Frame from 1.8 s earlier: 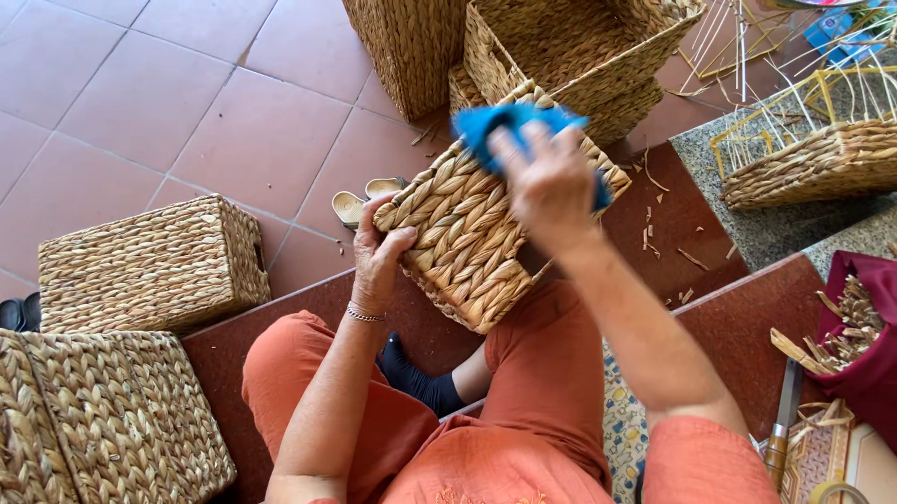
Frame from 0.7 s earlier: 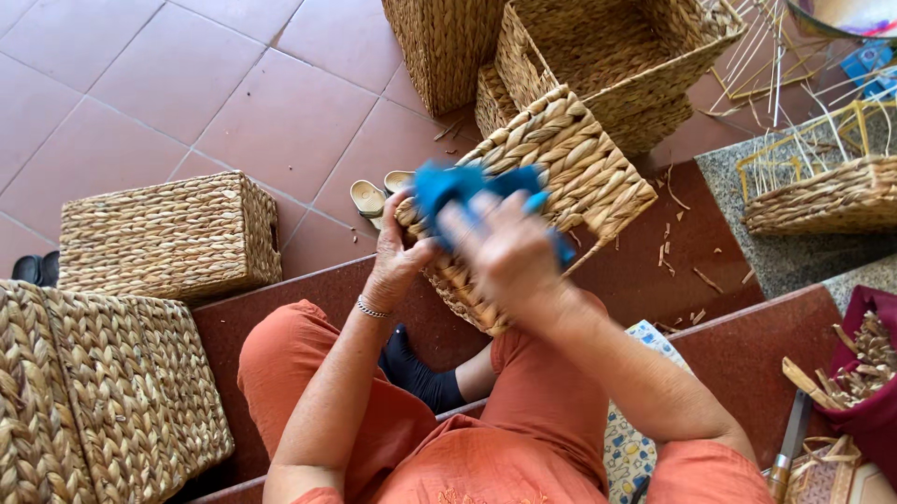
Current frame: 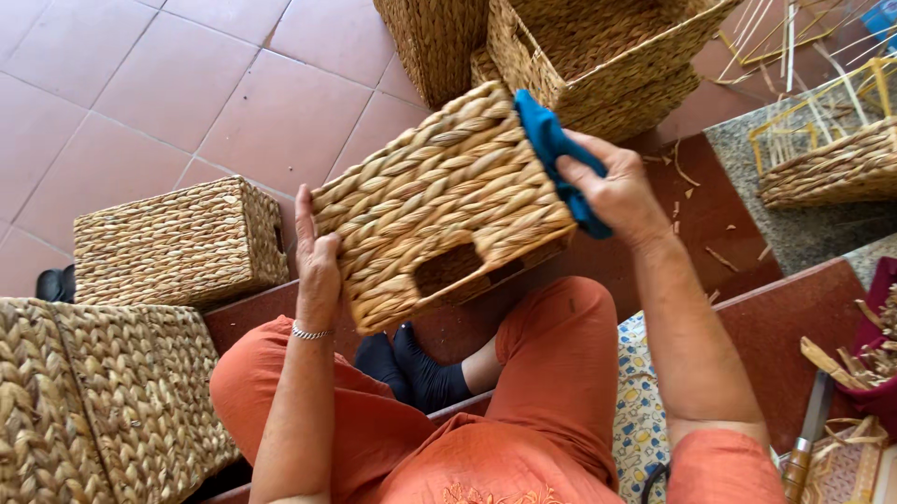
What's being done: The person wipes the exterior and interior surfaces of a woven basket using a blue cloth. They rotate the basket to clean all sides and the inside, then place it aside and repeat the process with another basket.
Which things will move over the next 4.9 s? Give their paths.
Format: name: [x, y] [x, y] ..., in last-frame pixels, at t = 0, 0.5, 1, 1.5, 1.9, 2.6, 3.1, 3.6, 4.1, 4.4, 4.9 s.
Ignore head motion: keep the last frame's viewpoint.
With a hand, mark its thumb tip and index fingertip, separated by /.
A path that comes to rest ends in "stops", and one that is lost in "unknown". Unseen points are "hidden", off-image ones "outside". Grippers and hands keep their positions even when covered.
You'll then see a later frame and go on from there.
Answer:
woven rectangular basket: [442, 207] [379, 255] [374, 268] [474, 238] [500, 230] [509, 240] [503, 250] [509, 244] [497, 246] [497, 239] [497, 233]
blue cloth: [556, 157] [489, 208] [532, 241] [614, 195] [452, 239] [472, 190] [541, 154] [405, 269] [504, 228] [489, 270] [433, 315]
left hand: [332, 238]/[306, 185] [244, 281]/[229, 263] [202, 294]/[227, 257] [366, 282]/[350, 251] [386, 286]/[365, 265] [403, 304]/[372, 286] [401, 306]/[372, 286] [381, 305]/[363, 286] [382, 300]/[360, 284] [379, 299]/[363, 283] [372, 298]/[357, 282]
right hand: [560, 162]/[555, 133] [493, 233]/[493, 206] [525, 218]/[517, 213] [606, 200]/[621, 168] [453, 272]/[436, 247] [468, 226]/[450, 195] [546, 165]/[536, 151] [412, 295]/[392, 285] [490, 265]/[488, 234] [502, 302]/[478, 285] [445, 353]/[416, 332]

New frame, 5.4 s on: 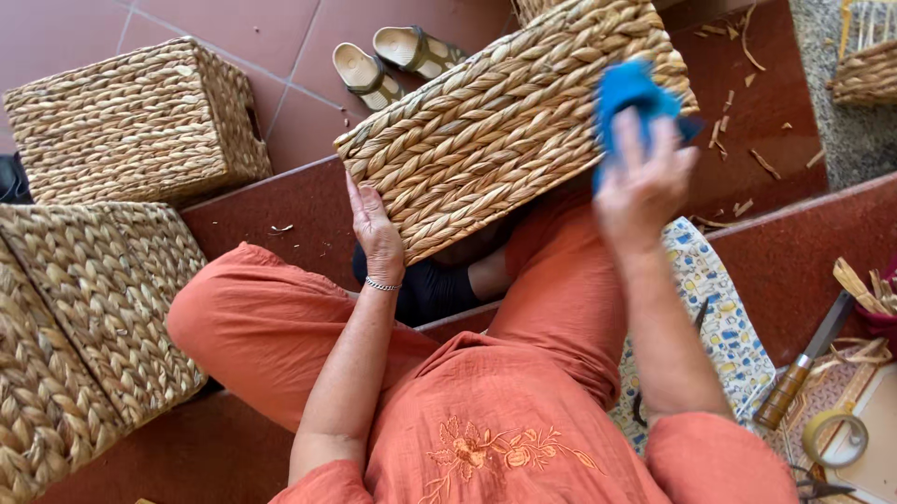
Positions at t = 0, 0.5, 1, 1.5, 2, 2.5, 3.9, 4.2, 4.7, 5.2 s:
woven rectangular basket: [512, 119] [508, 123] [494, 129] [504, 124] [525, 119] [520, 130] [509, 130] [507, 129] [507, 129] [507, 119]
blue cloth: [634, 109] [571, 149] [454, 226] [660, 93] [438, 127] outside [561, 60] [604, 37] [592, 105] [433, 220]
left hand: [366, 189]/[350, 168] [363, 193]/[344, 169] [354, 195]/[337, 175] [367, 191]/[348, 167] [390, 195]/[360, 176] [396, 195]/[361, 175] [387, 195]/[355, 175] [382, 192]/[354, 173] [382, 195]/[353, 174] [371, 196]/[344, 173]
right hand: [619, 156]/[629, 115] [595, 180]/[569, 158] [460, 267]/[430, 245] [665, 126]/[673, 81] [436, 176]/[406, 141] [664, 21]/outside [583, 89]/[552, 60] [596, 82]/[588, 44] [604, 130]/[573, 110] [435, 259]/[409, 237]

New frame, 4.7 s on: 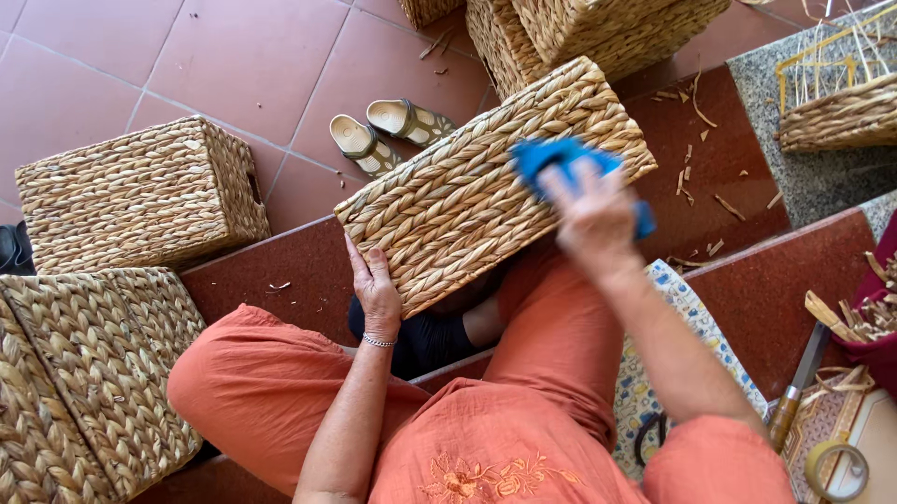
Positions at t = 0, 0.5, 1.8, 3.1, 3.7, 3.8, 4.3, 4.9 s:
woven rectangular basket: [491, 186] [490, 178] [483, 183] [459, 138] [479, 147] [478, 160] [476, 137] [466, 120]
blue cloth: [565, 165] [427, 273] [643, 126] [430, 201] [394, 184] [433, 144] [398, 211] [389, 191]
left hand: [377, 250]/[349, 232] [367, 253]/[341, 231] [374, 244]/[365, 224] [308, 205]/[319, 165] [348, 187]/[336, 158] [348, 191]/[340, 166] [314, 187]/[328, 164] [314, 162]/[317, 133]
right hand: [578, 186]/[548, 170] [430, 310]/[405, 290] [650, 140]/[660, 101] [460, 245]/[414, 216] [414, 251]/[376, 220] [455, 191]/[416, 163] [411, 270]/[373, 245] [401, 248]/[365, 215]

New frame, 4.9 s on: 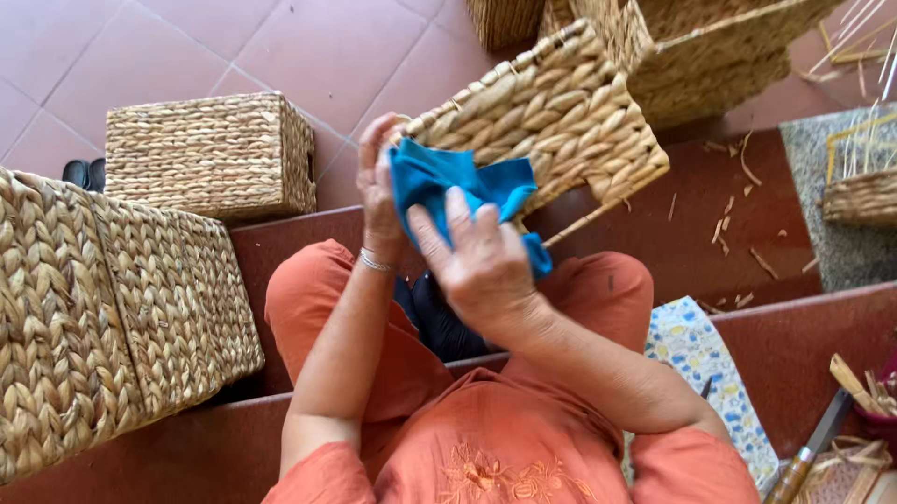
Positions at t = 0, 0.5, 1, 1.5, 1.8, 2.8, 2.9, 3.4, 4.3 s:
woven rectangular basket: [533, 140] [518, 154] [495, 139] [499, 123] [490, 125] [487, 122] [488, 116] [483, 124] [440, 118]
blue cloth: [455, 189] [624, 70] [548, 162] [457, 227] [583, 134] [543, 185] [477, 226] [477, 260] [580, 180]
left hand: [389, 153]/[396, 129] [399, 143]/[404, 125] [396, 138]/[390, 112] [377, 118]/[376, 103] [376, 116]/[377, 101] [368, 112]/[369, 98] [363, 111]/[364, 97] [357, 109]/[359, 94] [381, 131]/[386, 95]
right hand: [454, 243]/[429, 206] [612, 112]/[627, 55] [566, 204]/[541, 173] [470, 274]/[445, 246] [585, 181]/[578, 146] [529, 211]/[575, 168] [449, 266]/[488, 224] [493, 287]/[482, 268] [571, 185]/[605, 150]

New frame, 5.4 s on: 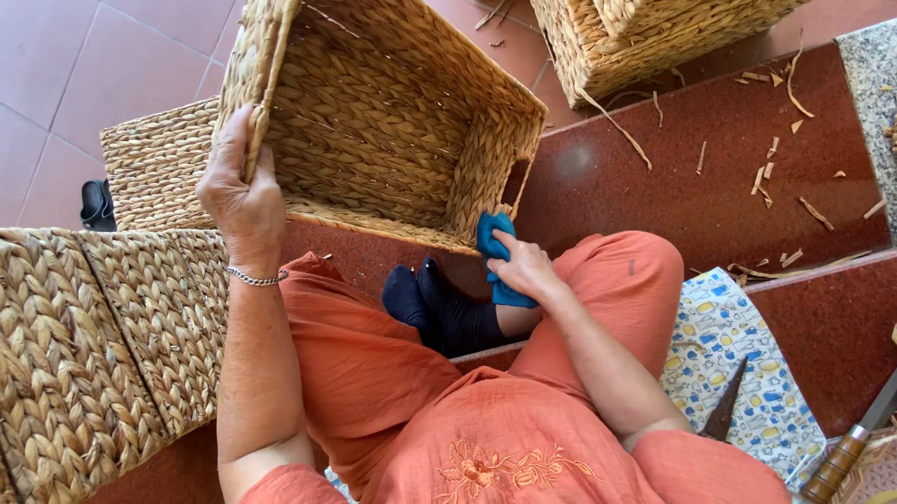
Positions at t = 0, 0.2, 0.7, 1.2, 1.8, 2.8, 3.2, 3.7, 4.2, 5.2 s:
woven rectangular basket: [385, 123] [384, 125] [378, 133] [373, 139] [375, 145] [445, 149] [445, 160] [443, 162] [444, 158] [439, 156]
blue cloth: [499, 249] [485, 217] [411, 216] [523, 231] [336, 264] [605, 192] [599, 200] [602, 203] [600, 198] [595, 198]
left hand: [267, 141]/[248, 102] [286, 143]/[255, 106] [271, 128]/[249, 99] [284, 163]/[250, 122] [279, 180]/[248, 138] [353, 241]/[333, 199] [465, 241]/[462, 229] [484, 245]/[493, 224] [492, 229]/[497, 224] [527, 223]/[522, 220]
right hand: [488, 263]/[493, 226] [482, 240]/[483, 197] [423, 252]/[416, 207] [509, 238]/[531, 202] [348, 293]/[340, 235] [589, 196]/[617, 161] [589, 206]/[614, 172] [591, 210]/[617, 176] [587, 203]/[614, 168] [581, 202]/[611, 167]

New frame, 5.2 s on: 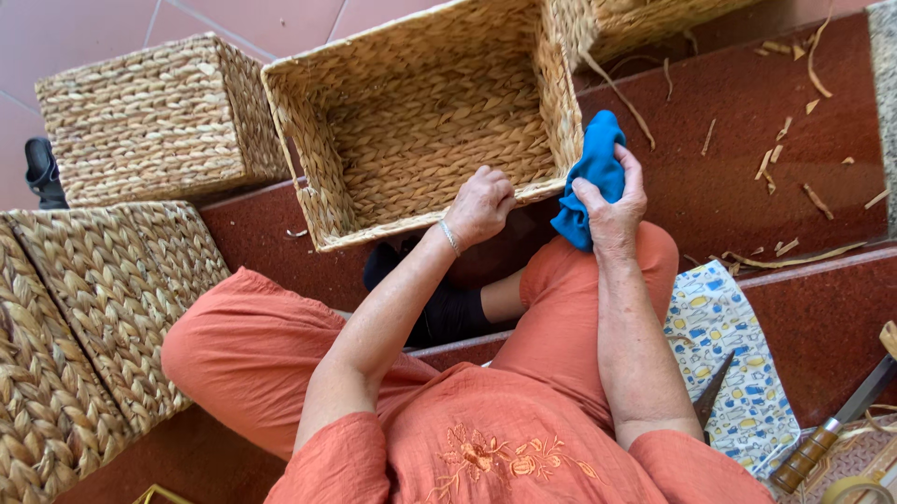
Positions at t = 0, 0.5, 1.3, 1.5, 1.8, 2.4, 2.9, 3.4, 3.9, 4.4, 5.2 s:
woven rectangular basket: [423, 123] [425, 119] [422, 115] [427, 107] [445, 100] [447, 90] [488, 112] [518, 111] [518, 112] [500, 126] [489, 124]
blue cloth: [591, 175] [592, 174] [592, 169] [596, 164] [607, 159] [702, 96] [618, 41] [389, 164] [444, 98] outside [698, 46]
left hand: [517, 199]/[513, 196] [524, 197]/[521, 192] [541, 187]/[534, 184] [541, 182]/[534, 152] [341, 147]/[282, 115] [313, 149]/[283, 105] [369, 223]/[342, 200] [382, 204]/[351, 183] [406, 205]/[356, 180] [410, 212]/[356, 183] [397, 215]/[360, 180]
right hand: [577, 179]/[611, 141] [576, 177]/[610, 140] [577, 173]/[611, 136] [581, 161]/[616, 122] [592, 153]/[626, 114] [688, 109]/[742, 49] [621, 82]/[622, 33] [402, 196]/[371, 187] [447, 140]/[421, 111] outside [683, 37]/outside

